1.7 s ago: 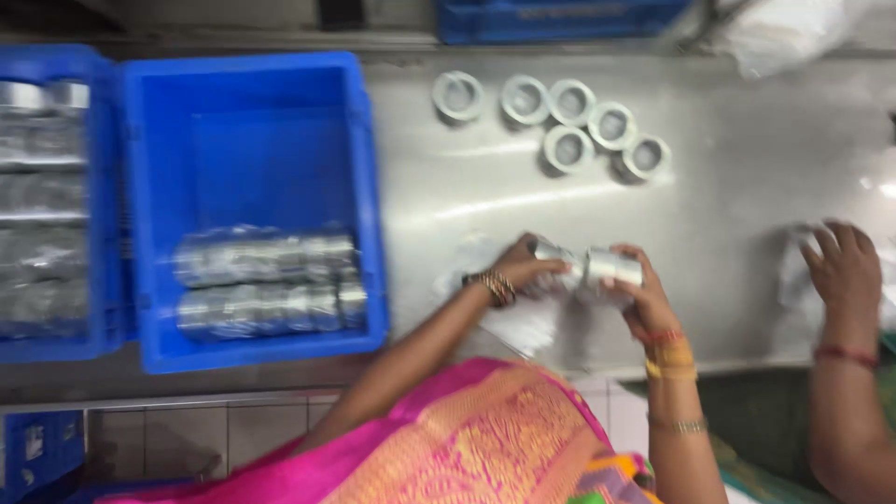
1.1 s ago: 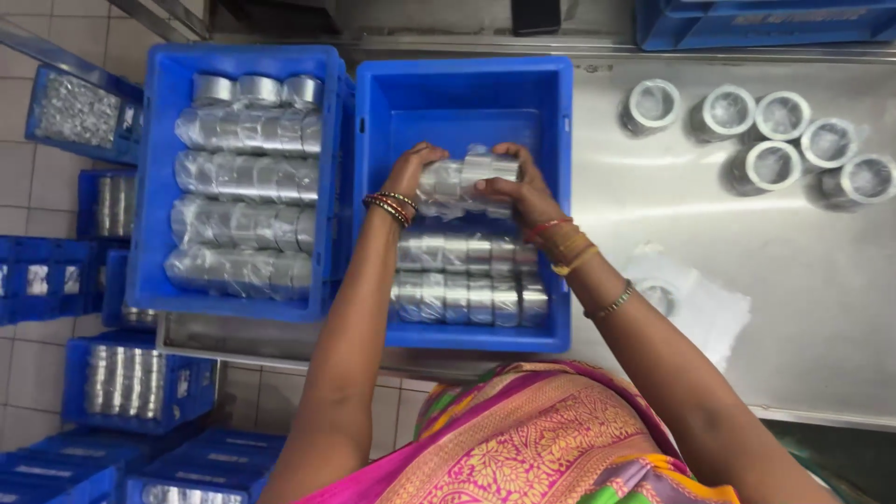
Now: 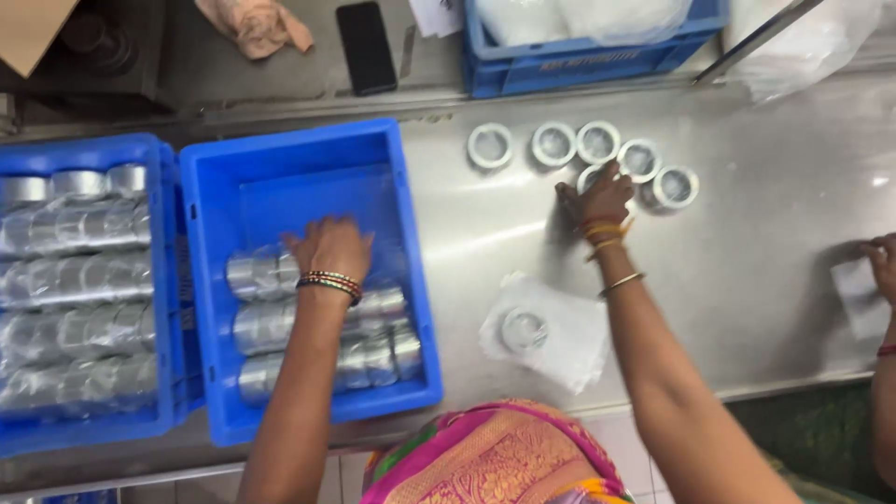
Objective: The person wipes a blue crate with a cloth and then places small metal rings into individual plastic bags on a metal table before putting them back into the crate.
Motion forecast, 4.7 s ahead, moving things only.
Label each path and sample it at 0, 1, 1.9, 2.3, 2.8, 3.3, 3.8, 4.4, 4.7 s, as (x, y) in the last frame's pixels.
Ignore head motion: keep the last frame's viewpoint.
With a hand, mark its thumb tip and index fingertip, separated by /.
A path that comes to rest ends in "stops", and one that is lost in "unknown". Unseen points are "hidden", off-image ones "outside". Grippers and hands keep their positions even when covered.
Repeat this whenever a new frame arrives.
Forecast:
bagged metal ring: (490, 147) (504, 244) (336, 244) (368, 260) (346, 254) (384, 257) stops
bagged metal ring: (553, 146) (580, 256) (347, 254) (394, 254) (405, 252) stops
bagged metal ring: (598, 143) (598, 143) (598, 143) (598, 143) (598, 143) (598, 143) (579, 168) (506, 211) (347, 199)
bagged metal ring: (637, 160) (637, 160) (637, 160) (637, 160) (637, 160) (637, 160) (638, 167) (531, 219) (363, 194)
bagged metal ring: (673, 188) (673, 188) (673, 188) (673, 188) (673, 188) (684, 190) (670, 171) (552, 219) (372, 194)
left hand: (372, 239)/(353, 221) (523, 269)/(506, 229) (322, 223)/(336, 218) (381, 209)/(377, 227) (370, 223)/(360, 213) (567, 209)/(576, 182) (616, 185)/(623, 149) (514, 195)/(493, 198) (328, 176)/(338, 174)
right hand: (563, 188)/(618, 158) (574, 283)/(577, 241) (325, 279)/(349, 230) (374, 233)/(404, 218) (524, 282)/(516, 261) (658, 206)/(702, 170) (625, 185)/(652, 143) (538, 226)/(538, 196) (351, 224)/(355, 172)

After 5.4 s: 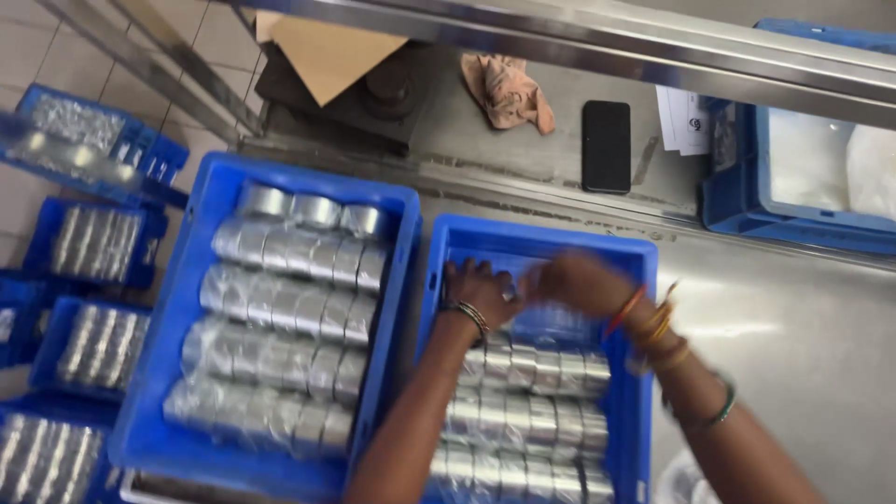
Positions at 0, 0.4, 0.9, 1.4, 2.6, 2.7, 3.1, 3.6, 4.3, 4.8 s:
bagged metal ring: (465, 284) (462, 299) (449, 293) (436, 286) stops
bagged metal ring: (490, 287) (487, 303) (471, 295) (455, 288) stops
bagged metal ring: (515, 290) (511, 305) (484, 291) (474, 288) stops
peach cloth: (507, 92) (490, 120) (842, 346) (605, 341) (845, 296) (863, 318) (731, 416) (522, 122) (423, 73) (423, 73)
left hand: (522, 303)/(508, 281) (524, 324)/(512, 287) (510, 313)/(494, 270) (560, 388)/(557, 356) (586, 503)/(585, 485) (586, 501)/(586, 485) (589, 487)/(586, 483) outside/(584, 503) outside outside
right hand: (524, 286)/(524, 267) (469, 126)/(479, 94) (885, 362)/outside (657, 369)/(666, 339) (892, 340)/outside outside (812, 459)/(820, 434) (761, 283)/(792, 242) outside outside

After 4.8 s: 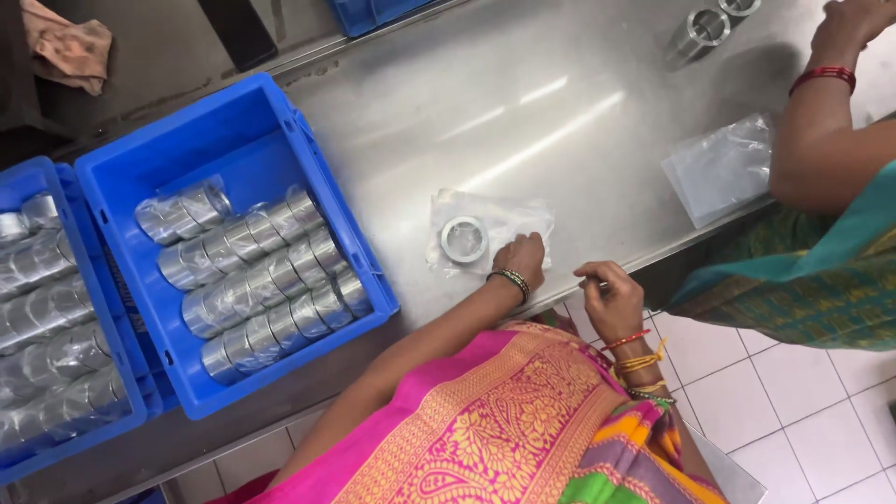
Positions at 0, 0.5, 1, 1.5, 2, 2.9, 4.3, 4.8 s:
shiny metal ring: hidden hidden (614, 102) (600, 145) (553, 242) (573, 259) (515, 230) (514, 220)
small clear plastic bag: hidden hidden hidden hidden (523, 265) (527, 245) (510, 237) (514, 223)
left hand: (534, 263)/(529, 244) (524, 250)/(519, 248) (545, 239)/(535, 240) (552, 240)/(545, 233) (518, 241)/(519, 239) (529, 239)/(530, 234) (497, 208)/(494, 187) (517, 231)/(502, 208)
right hand: (589, 273)/(577, 267) (618, 231)/(606, 228) (604, 157)/(636, 113) (583, 161)/(602, 118) (558, 243)/(544, 226) (579, 265)/(555, 222) (523, 257)/(526, 202) (518, 231)/(518, 201)

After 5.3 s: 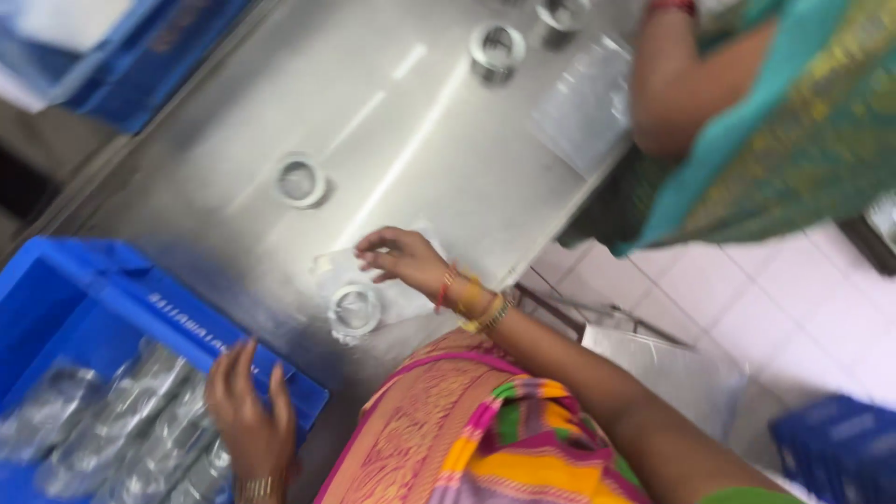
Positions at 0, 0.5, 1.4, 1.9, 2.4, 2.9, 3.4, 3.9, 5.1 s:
stack of small clear plastic bags: (385, 287) (385, 287) (385, 287) (385, 287) (385, 287) (385, 287) (385, 287) (398, 236) (381, 264)
steel-topped stool: (665, 385) (653, 426) hidden hidden hidden hidden hidden hidden hidden
left hand: (282, 368)/(253, 342) (288, 445)/(267, 400) unknown
right hand: (377, 252)/(371, 242) (537, 461)/(536, 442) outside unknown

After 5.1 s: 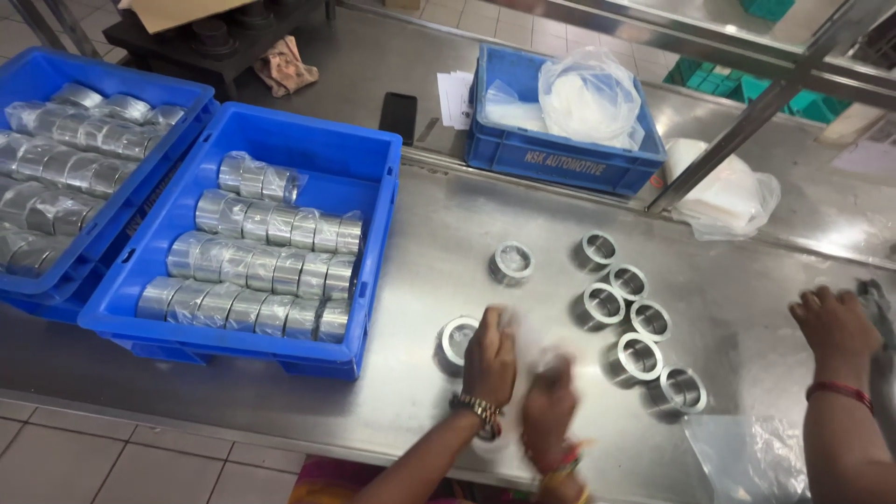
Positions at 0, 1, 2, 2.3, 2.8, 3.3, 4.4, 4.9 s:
bagged metal ring: (461, 343) (461, 343) (461, 343) (461, 343) (461, 343) (463, 351) (452, 368) (452, 368)
stack of small clear plastic bags: (521, 378) (518, 396) (479, 397) (508, 404) (533, 433) (499, 404) (490, 380) (490, 380)
shiny metal ring: (636, 358) (636, 358) (636, 358) (636, 358) (636, 358) (636, 358) (582, 400) (587, 399)
left hand: (506, 328)/(502, 309) (519, 359)/(521, 362) (502, 344)/(501, 383) (525, 361)/(508, 362) (485, 378)/(480, 327) (477, 382)/(464, 331) (511, 408)/(500, 407) (516, 413)/(512, 413)
right hand: (537, 366)/(544, 359) (525, 361)/(514, 383) (525, 370)/(515, 395) (542, 388)/(551, 361) (557, 454)/(567, 450) (511, 411)/(510, 416) (551, 426)/(590, 389) (577, 421)/(596, 394)

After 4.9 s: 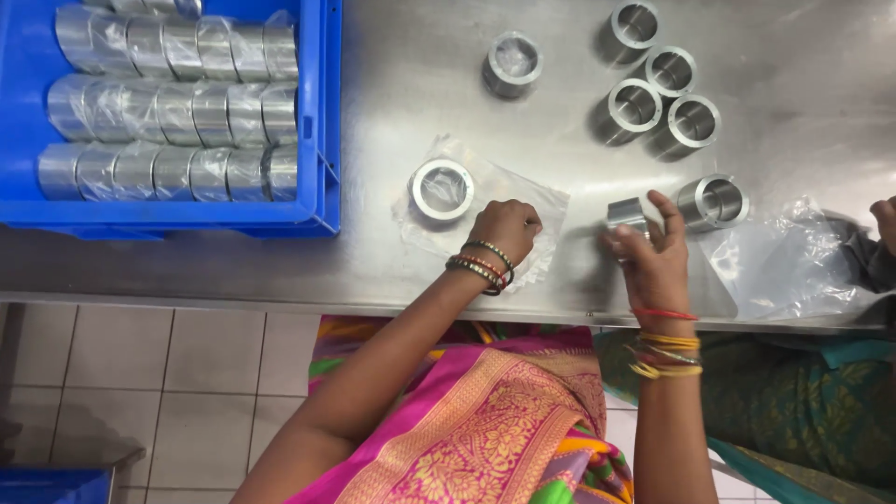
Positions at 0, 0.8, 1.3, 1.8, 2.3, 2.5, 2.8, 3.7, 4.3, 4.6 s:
shiny metal ring: (633, 217) (557, 216) (559, 213) (548, 196) (553, 246) (572, 222) (577, 179) (518, 126) stops
shiny metal ring: (714, 203) (714, 203) (714, 203) (714, 203) (714, 203) (714, 203) (714, 203) (625, 245) (566, 260) (565, 251)
small clear plastic bag: (535, 231) (544, 209) (555, 220) (564, 205) (556, 243) (572, 226) (577, 181) (518, 125) stops
small clear plastic bag: hidden hidden hidden hidden hidden hidden hidden (544, 244) (562, 254) (570, 232)
left hand: (542, 224)/(538, 223) (549, 196)/(556, 170) (547, 234)/(556, 215) (556, 201)/(543, 200) (546, 293)/(559, 234) (575, 259)/(559, 219) (573, 265)/(560, 213) (556, 258)/(534, 240) (550, 243)/(553, 224) (559, 238)/(557, 228)
right hand: (617, 231)/(644, 194) (540, 227)/(571, 203) (540, 230)/(570, 193) (580, 259)/(579, 208) (566, 241)/(583, 226) (553, 274)/(578, 215) (595, 207)/(607, 198) (593, 258)/(650, 219) (570, 257)/(579, 239) (558, 236)/(585, 205)

